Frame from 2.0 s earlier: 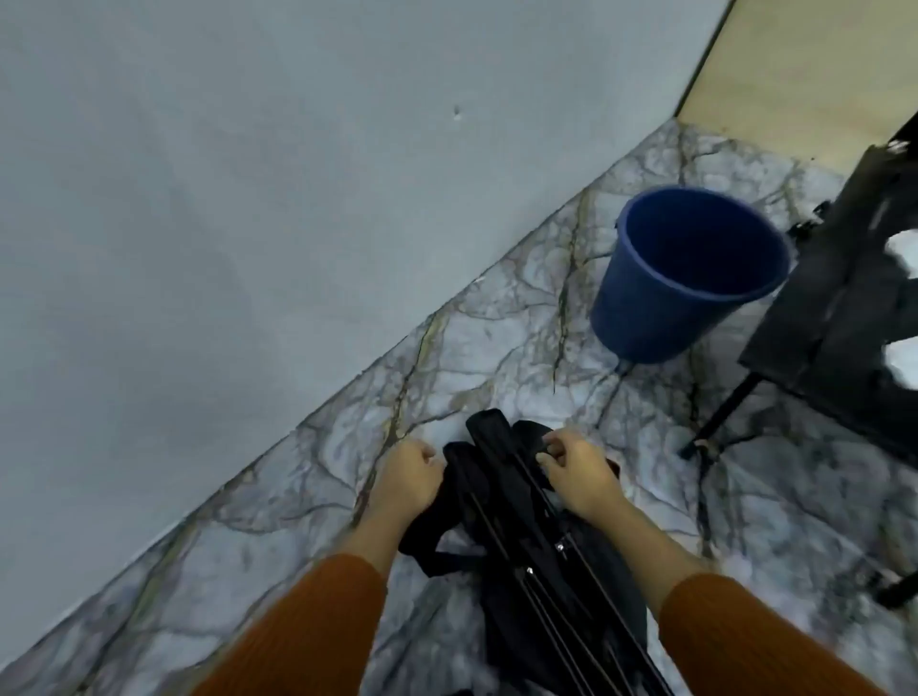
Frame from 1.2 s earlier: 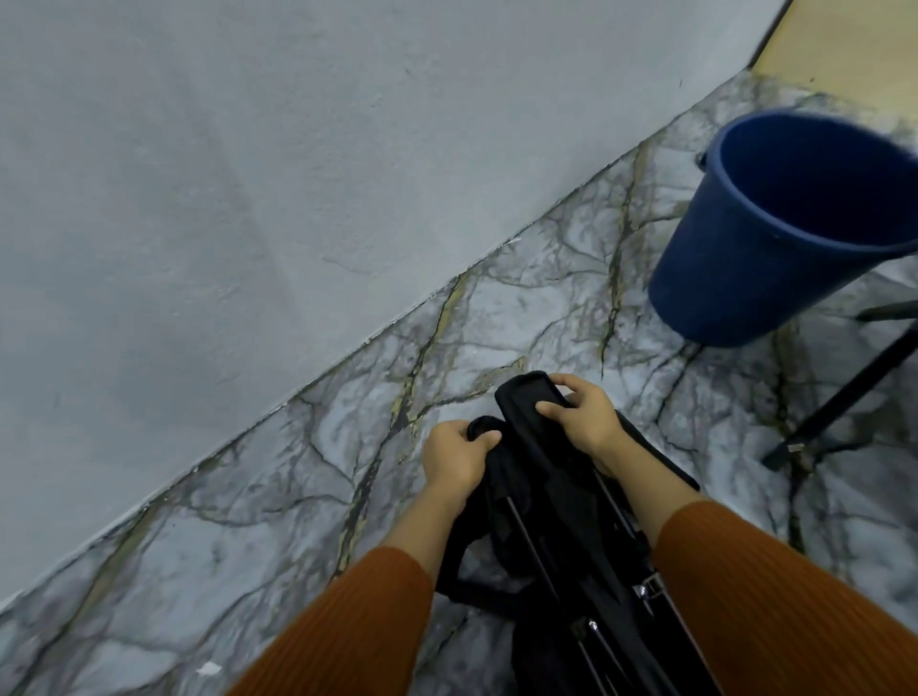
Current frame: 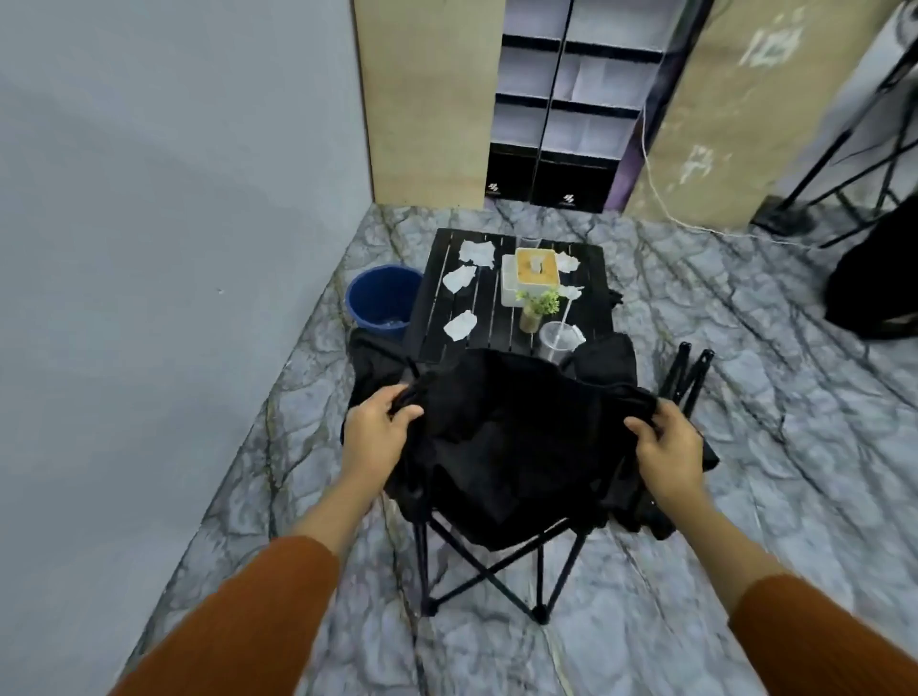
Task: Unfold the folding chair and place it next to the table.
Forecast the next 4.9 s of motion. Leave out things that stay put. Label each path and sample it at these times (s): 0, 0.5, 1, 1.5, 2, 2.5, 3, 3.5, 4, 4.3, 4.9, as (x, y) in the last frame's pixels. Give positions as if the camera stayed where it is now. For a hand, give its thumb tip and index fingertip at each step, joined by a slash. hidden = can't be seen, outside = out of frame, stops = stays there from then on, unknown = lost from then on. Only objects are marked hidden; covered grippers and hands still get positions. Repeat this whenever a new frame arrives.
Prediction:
black folding camp chair: (509, 459) (482, 505) (479, 498) stops
left hand: (415, 407)/(407, 390) (319, 559)/(322, 544) (309, 569)/(316, 557) (405, 493)/(396, 486) (762, 559)/(749, 511) outside outside outside outside (894, 145)/(868, 126) (829, 175)/(799, 166)
right hand: (633, 420)/(639, 406) (670, 606)/(662, 598) (666, 610)/(662, 601) (684, 589)/(700, 571) (879, 633)/(908, 598) outside outside outside outside outside (835, 148)/(805, 135)

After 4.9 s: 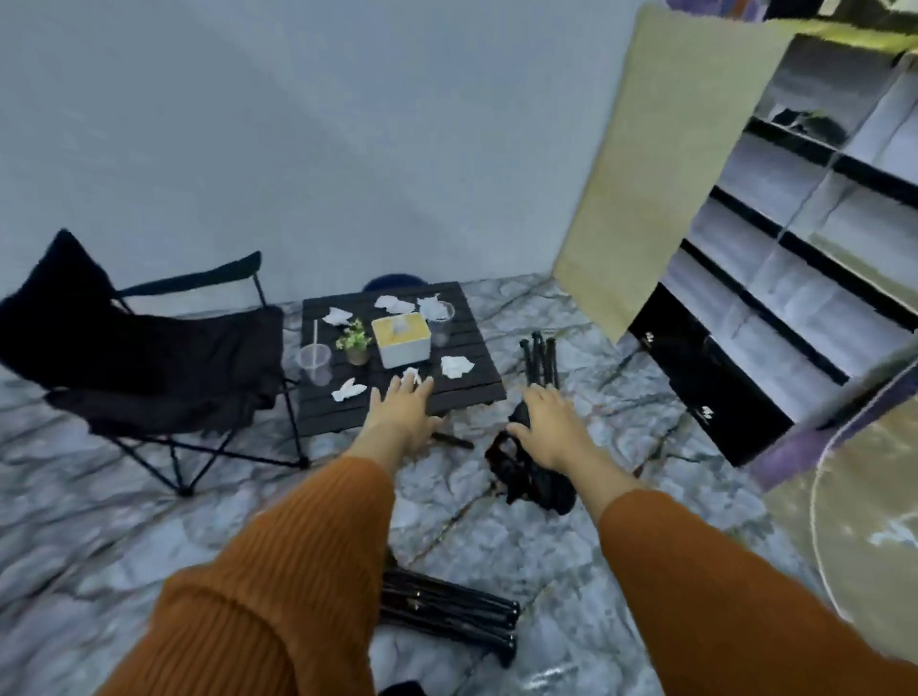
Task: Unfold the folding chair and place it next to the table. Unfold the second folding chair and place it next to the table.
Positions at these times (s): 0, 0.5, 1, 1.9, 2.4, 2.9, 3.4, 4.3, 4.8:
black folding camp chair: (423, 603) (423, 603) (423, 603) (320, 579) (356, 571) (429, 539) (424, 528) (476, 432) (476, 432)
left hand: (439, 416)/(428, 373) (215, 594)/(180, 565) (210, 589)/(186, 584) (250, 565)/(248, 567) (274, 553)/(273, 548) (355, 527)/(354, 516) (259, 575)/(252, 561) (322, 641)/(307, 615) (584, 570)/(569, 518)
right hand: (511, 419)/(523, 381) (309, 520)/(307, 486) (273, 525)/(273, 507) (265, 539)/(266, 546) (292, 522)/(300, 513) (433, 473)/(443, 444) (551, 479)/(551, 468) (555, 607)/(568, 566) (650, 585)/(668, 524)

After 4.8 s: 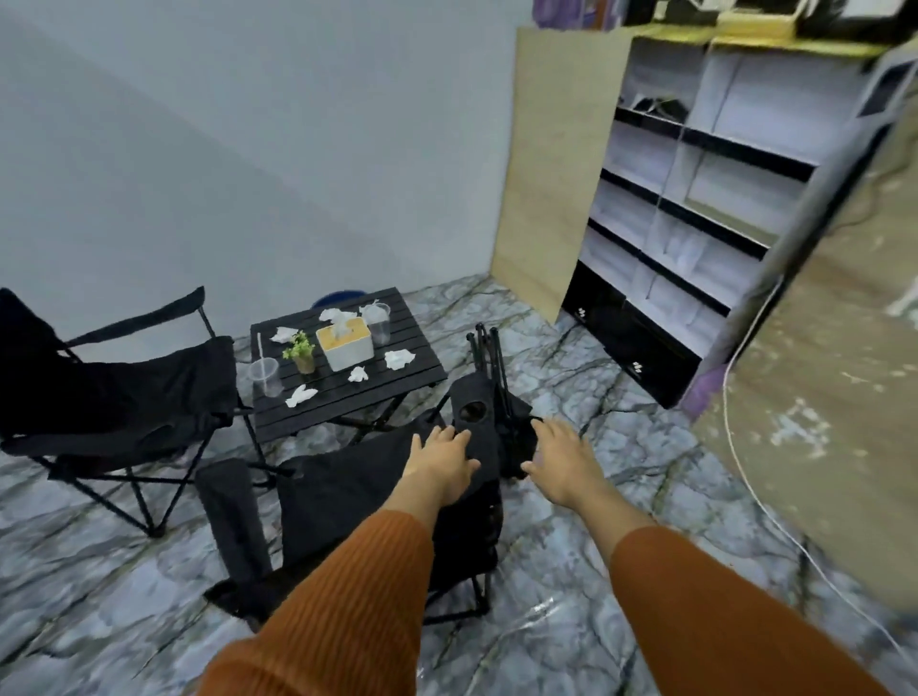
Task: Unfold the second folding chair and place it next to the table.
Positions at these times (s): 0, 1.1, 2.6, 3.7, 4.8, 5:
black folding camp chair: (499, 402) (499, 402) (499, 402) (499, 402) (491, 436) (494, 411)
left hand: (473, 457)/(464, 426) (634, 283)/(615, 270) (499, 184)/(480, 185) (532, 294)/(535, 313) (518, 455)/(515, 455) (521, 424)/(519, 425)
right hand: (523, 457)/(536, 413) (675, 289)/(678, 274) (511, 174)/(500, 169) (498, 276)/(489, 287) (505, 451)/(494, 459) (506, 419)/(500, 423)

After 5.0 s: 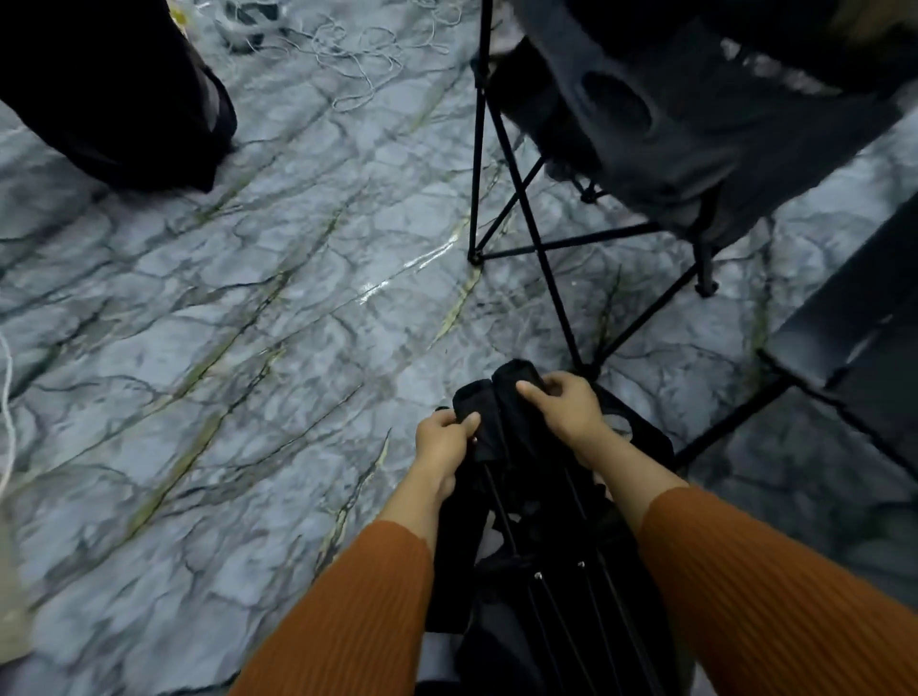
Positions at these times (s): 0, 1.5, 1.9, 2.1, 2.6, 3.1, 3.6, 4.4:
black folding camp chair: (552, 552) outside outside outside outside outside outside outside

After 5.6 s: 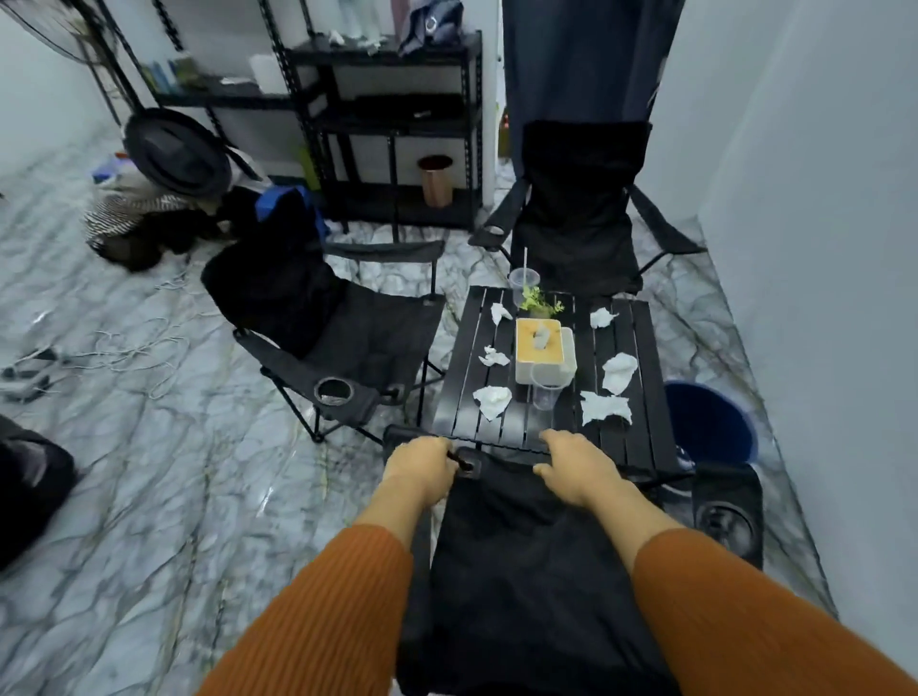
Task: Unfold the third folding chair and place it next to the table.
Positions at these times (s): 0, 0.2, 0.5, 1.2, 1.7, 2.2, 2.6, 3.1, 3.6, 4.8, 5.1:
black folding camp chair: (351, 333) (351, 333) (351, 333) (351, 333) (351, 333) (351, 333) (351, 333) (351, 333) (351, 333) (336, 299) (322, 279)
left hand: (450, 461)/(448, 456) (388, 469)/(380, 453) (259, 486)/(251, 471) (103, 419)/(105, 399) (137, 268)/(139, 263) (188, 202)/(194, 196) (229, 182)/(241, 178) (297, 186)/(314, 186) (291, 204)/(306, 211) (305, 201)/(310, 207) (312, 189)/(313, 203)
right hand: (537, 465)/(545, 445) (486, 456)/(494, 431) (362, 464)/(374, 440) (202, 394)/(227, 366) (212, 263)/(229, 248) (240, 217)/(259, 213) (256, 214)/(274, 213) (302, 216)/(324, 220) (258, 237)/(263, 257) (234, 270)/(240, 276) (234, 245)/(223, 256)

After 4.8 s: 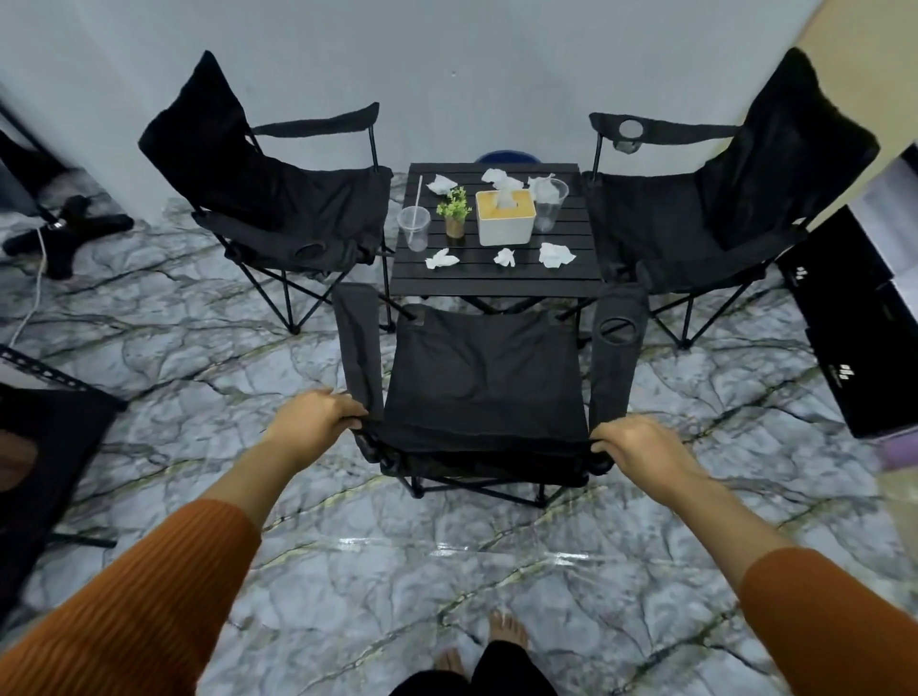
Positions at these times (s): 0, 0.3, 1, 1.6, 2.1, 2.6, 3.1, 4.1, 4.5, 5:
black folding camp chair: (485, 402) (484, 400) (461, 361) stops
left hand: (353, 421)/(365, 415) (321, 412)/(357, 406) (348, 356)/(350, 333) (361, 349)/(354, 323) (299, 301)/(297, 293) (176, 285)/(169, 283) (55, 250)/(59, 241) (101, 55)/(108, 53) (177, 26)/(191, 29) (213, 50)/(233, 55)
right hand: (602, 443)/(598, 442) (578, 435)/(598, 456) (364, 387)/(372, 358) (350, 397)/(357, 381) (346, 330)/(354, 323) (270, 249)/(283, 237) (168, 226)/(189, 211) (186, 79)/(206, 76) (230, 67)/(249, 69) (221, 90)/(243, 99)

